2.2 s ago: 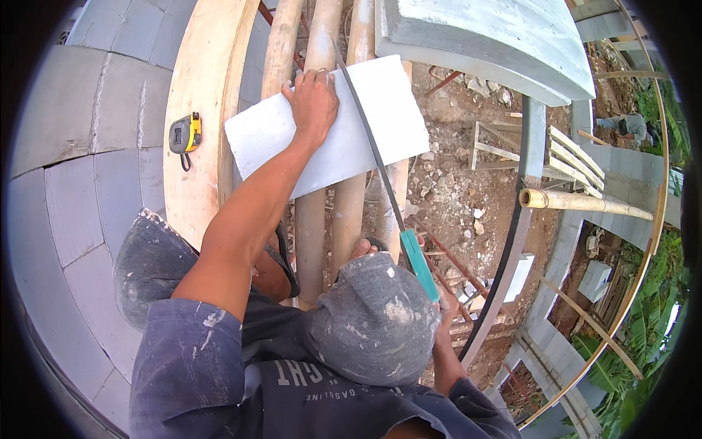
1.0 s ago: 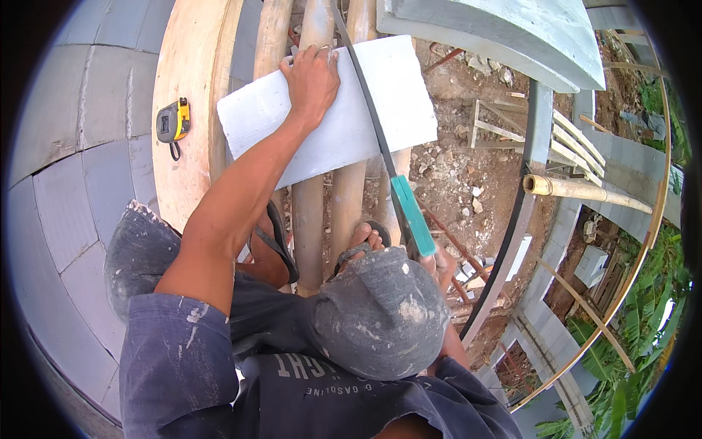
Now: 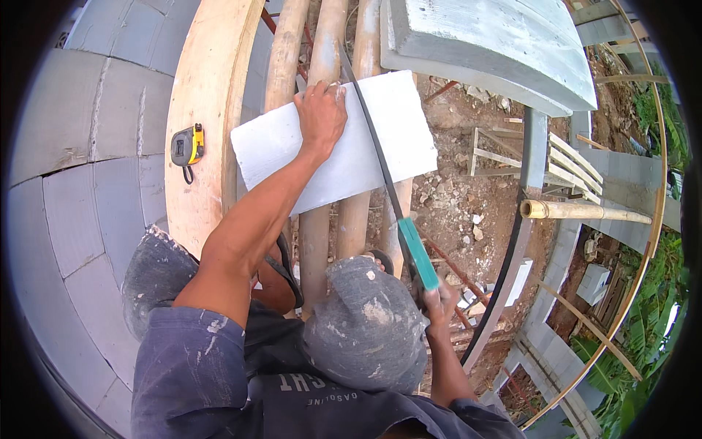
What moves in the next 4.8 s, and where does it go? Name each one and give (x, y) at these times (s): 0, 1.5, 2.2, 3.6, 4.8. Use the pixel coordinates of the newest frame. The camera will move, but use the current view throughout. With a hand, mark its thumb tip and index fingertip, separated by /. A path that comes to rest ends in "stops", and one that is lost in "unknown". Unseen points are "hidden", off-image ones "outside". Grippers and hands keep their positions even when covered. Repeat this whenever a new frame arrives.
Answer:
hand saw with teal handle: (392, 192) (377, 164) (384, 183) (386, 189) (383, 172)
right hand: (429, 287)/(414, 280) (407, 246)/(394, 241) (410, 279)/(400, 267) (427, 290)/(412, 280) (410, 266)/(396, 259)

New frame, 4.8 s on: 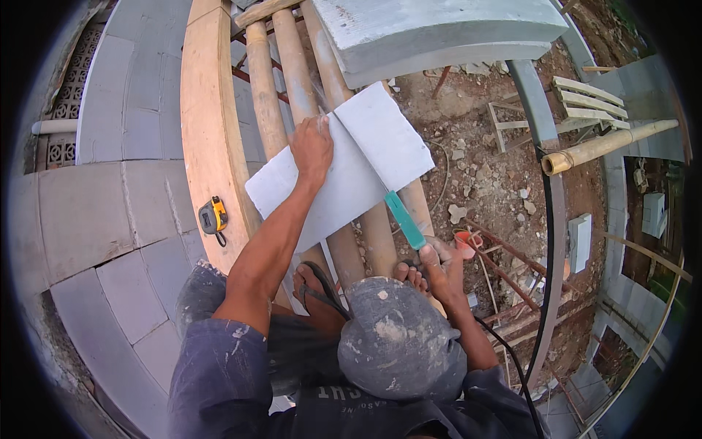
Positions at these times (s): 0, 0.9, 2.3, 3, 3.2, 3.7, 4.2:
hand saw with teal handle: (382, 183) (392, 210) (384, 184) (385, 187) (390, 201) (408, 224) (412, 235)
left hand: (322, 116)/(319, 118) (312, 120)/(309, 122) (327, 114)/(322, 113) (319, 107)/(315, 108) (315, 111)/(308, 113) stops
right hand: (432, 264)/(424, 260) (447, 294)/(439, 289) (437, 263)/(435, 259) (430, 260)/(426, 236) (441, 281)/(436, 255) (441, 301)/(443, 277) (452, 303)/(449, 283)

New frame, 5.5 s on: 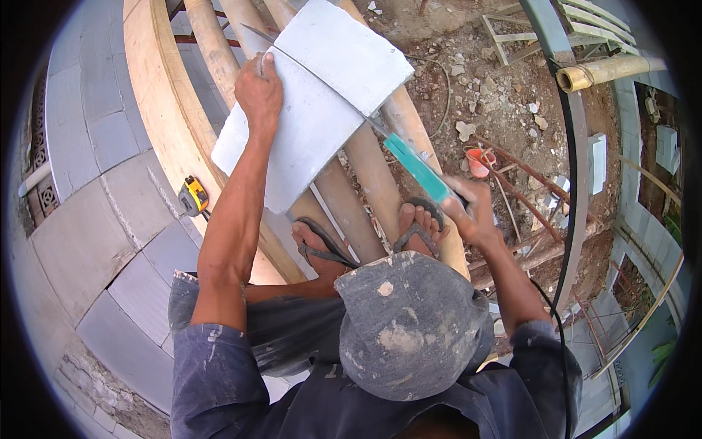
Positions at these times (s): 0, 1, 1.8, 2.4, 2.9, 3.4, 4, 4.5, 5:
hand saw with teal handle: (367, 121) (363, 122) (348, 108) (404, 146) (376, 149) (409, 143) (461, 130) (425, 145) (420, 128)
white concrete block: (307, 110) (304, 110) (301, 108) (300, 137) (281, 142) (316, 171) (346, 126) (344, 123) (338, 132)
left hand: (266, 56)/(261, 58) (265, 59)/(263, 60) (294, 49)/(255, 58) (259, 53)/(262, 68) (247, 86)/(251, 94) (285, 214)/(257, 133) (312, 172)/(305, 91) (309, 171)/(296, 90) (309, 176)/(293, 101)
right hand: (447, 212)/(442, 195) (440, 204)/(436, 194) (405, 179)/(403, 154) (435, 224)/(440, 202) (418, 240)/(424, 210) (442, 244)/(444, 227) (465, 246)/(486, 218) (449, 246)/(460, 212) (440, 247)/(450, 214)

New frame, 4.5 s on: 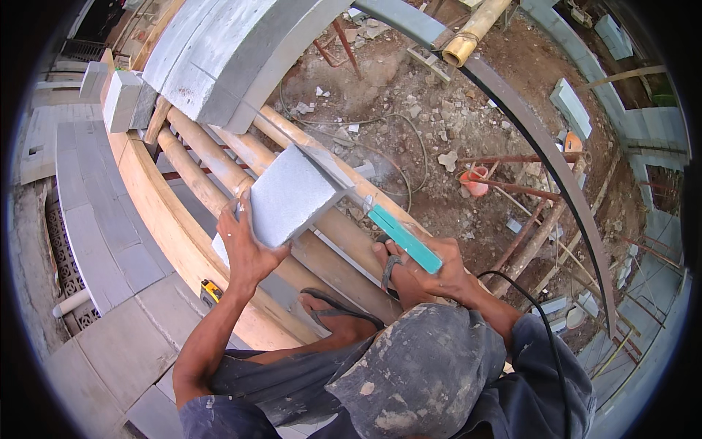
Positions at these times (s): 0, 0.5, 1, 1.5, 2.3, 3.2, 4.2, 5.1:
hand saw with teal handle: (342, 187) (339, 177) (356, 188) (368, 204) (381, 214) (373, 212) (393, 159) (196, 30)
white concrete block: (290, 200) (289, 208) (299, 217) (308, 223) (313, 231) (314, 234) (304, 239) (295, 208)
left hand: (282, 245)/(245, 189) (284, 249)/(245, 197) (297, 258)/(255, 215) (308, 270)/(268, 231) (315, 286)/(282, 248) (321, 289)/(291, 254) (330, 260)/(308, 218) (316, 225)/(290, 171)
right hand: (407, 258)/(401, 225) (406, 264)/(399, 231) (406, 260)/(402, 238) (415, 265)/(405, 247) (414, 271)/(405, 247) (419, 274)/(413, 251) (447, 238)/(447, 227) (220, 70)/(219, 47)

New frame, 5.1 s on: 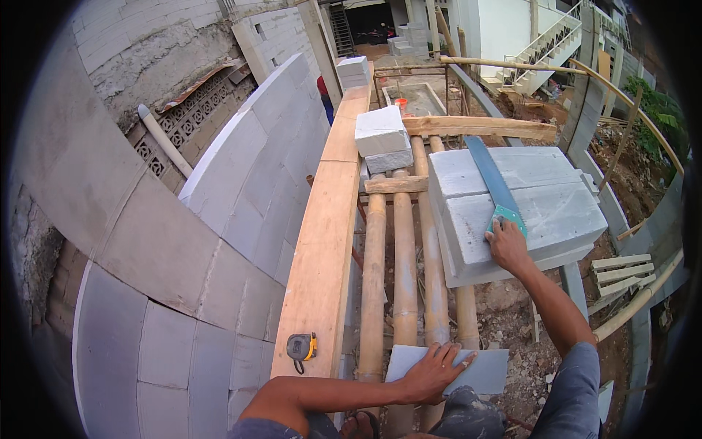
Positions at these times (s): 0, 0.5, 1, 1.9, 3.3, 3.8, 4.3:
white concrete block: (448, 371) (448, 374) (373, 386) hidden hidden hidden hidden
left hand: (443, 390)/(474, 352) (447, 398)/(482, 353) (381, 419)/(395, 349) unknown
right hand: (486, 238)/(497, 220) (521, 423)/(521, 410) unknown

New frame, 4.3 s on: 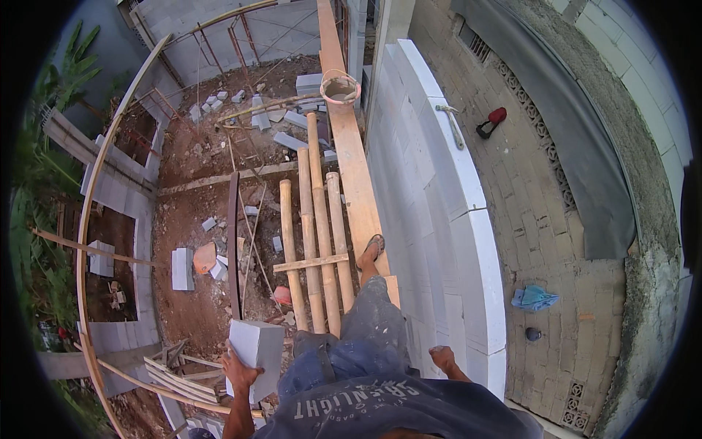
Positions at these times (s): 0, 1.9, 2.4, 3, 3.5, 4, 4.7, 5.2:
white concrete block: (257, 357) (307, 134) (316, 137) (324, 138) (330, 141) (332, 143) (324, 136) (314, 125)
left hand: (262, 374)/(223, 343) (312, 144)/(282, 126) (324, 145)/(294, 135) (336, 141)/(304, 138) (342, 144)/(312, 141) (344, 145)/(314, 142) (334, 140)/(306, 133) (321, 131)/(296, 122)
right hand: (429, 350)/(432, 352) (420, 133)/(421, 131) (378, 111)/(382, 115) (348, 111)/(352, 113) (344, 90)/(342, 89) (352, 106)/(355, 104) (352, 107)/(353, 108) (363, 103)/(363, 105)

